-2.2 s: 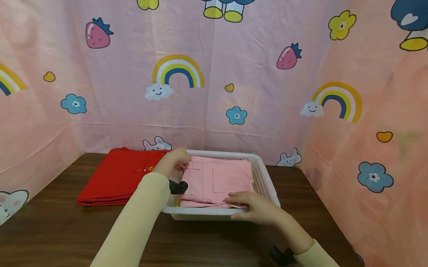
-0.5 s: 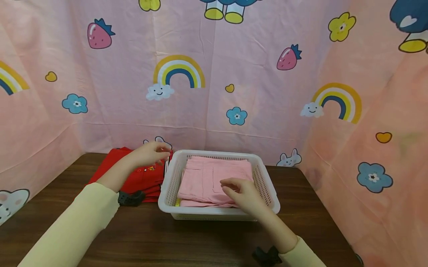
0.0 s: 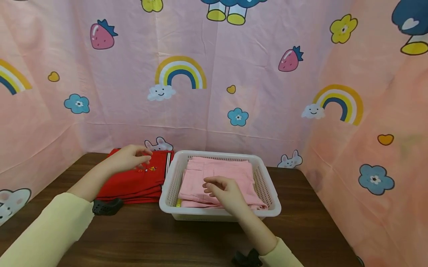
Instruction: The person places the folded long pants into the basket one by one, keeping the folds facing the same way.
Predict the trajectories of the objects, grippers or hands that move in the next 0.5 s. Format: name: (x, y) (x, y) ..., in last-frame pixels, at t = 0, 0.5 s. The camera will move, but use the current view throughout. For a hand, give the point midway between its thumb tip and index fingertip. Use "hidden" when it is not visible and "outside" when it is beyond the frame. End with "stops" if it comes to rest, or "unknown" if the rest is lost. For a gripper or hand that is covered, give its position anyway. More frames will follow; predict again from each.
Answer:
left hand: (146, 158) (125, 159)
right hand: (198, 182) (178, 173)

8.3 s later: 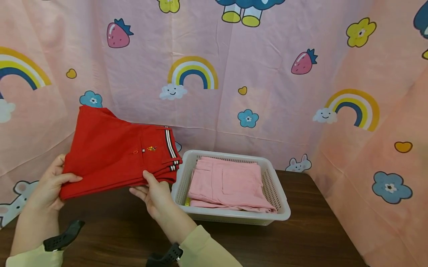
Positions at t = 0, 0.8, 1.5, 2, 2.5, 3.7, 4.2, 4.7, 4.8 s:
folded red pants: (119, 153) (138, 144) (169, 144) (189, 146) (205, 148) (232, 154) (235, 156) (234, 159) (234, 162)
left hand: (73, 168) (93, 158) (126, 157) (147, 156) (164, 156) (188, 155) (192, 156) (187, 150) (186, 150)
right hand: (139, 170) (157, 163) (186, 164) (205, 165) (221, 167) (249, 165) (252, 167) (256, 166) (256, 166)

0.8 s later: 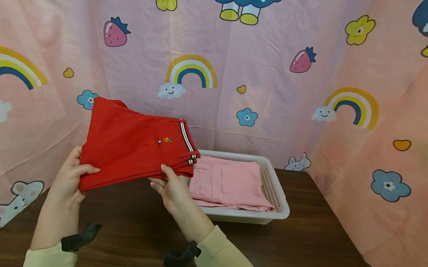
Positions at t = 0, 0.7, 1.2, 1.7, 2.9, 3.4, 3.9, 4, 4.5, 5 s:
folded red pants: (136, 144) (167, 144) (188, 146) (204, 147) (231, 154) (234, 155) (233, 158) (232, 161) (228, 167) (233, 165)
left hand: (91, 158) (124, 157) (146, 156) (162, 155) (187, 154) (190, 156) (185, 150) (184, 150) (190, 158) (201, 169)
right hand: (156, 163) (184, 163) (203, 165) (220, 167) (248, 164) (251, 166) (255, 165) stops

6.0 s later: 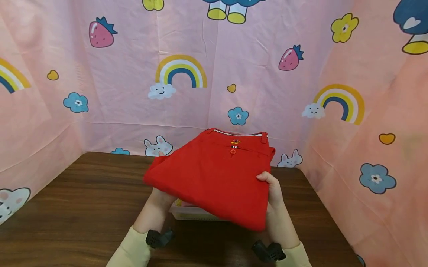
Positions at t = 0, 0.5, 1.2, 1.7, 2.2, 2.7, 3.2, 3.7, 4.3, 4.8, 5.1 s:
folded red pants: (218, 176) (220, 176) (223, 176) (215, 162) (218, 162) (222, 166) (222, 173) (219, 176) stops

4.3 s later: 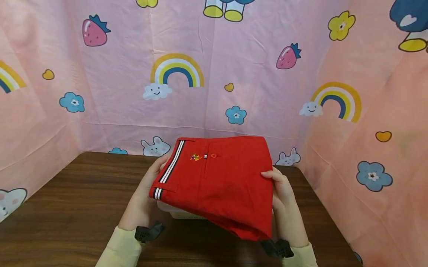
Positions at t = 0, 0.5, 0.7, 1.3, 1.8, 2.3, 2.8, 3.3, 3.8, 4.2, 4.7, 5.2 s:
folded red pants: (218, 180) (218, 182) (216, 179) (209, 165) (213, 166) (219, 168) (223, 171) (223, 173) (224, 177) stops
right hand: (255, 168) (252, 167) (251, 167) (246, 168) (248, 168) (253, 169) (255, 170) (254, 174) (253, 179) (253, 182) (255, 183) (252, 188)

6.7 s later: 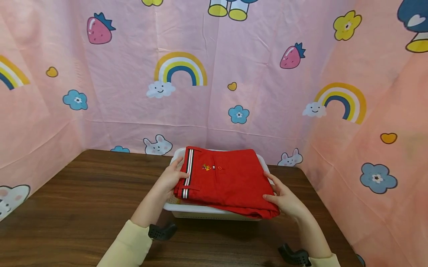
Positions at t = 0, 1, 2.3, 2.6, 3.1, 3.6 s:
left hand: (180, 165) (192, 176) (181, 159) (185, 161) (187, 158) (189, 155)
right hand: (256, 184) (247, 193) unknown

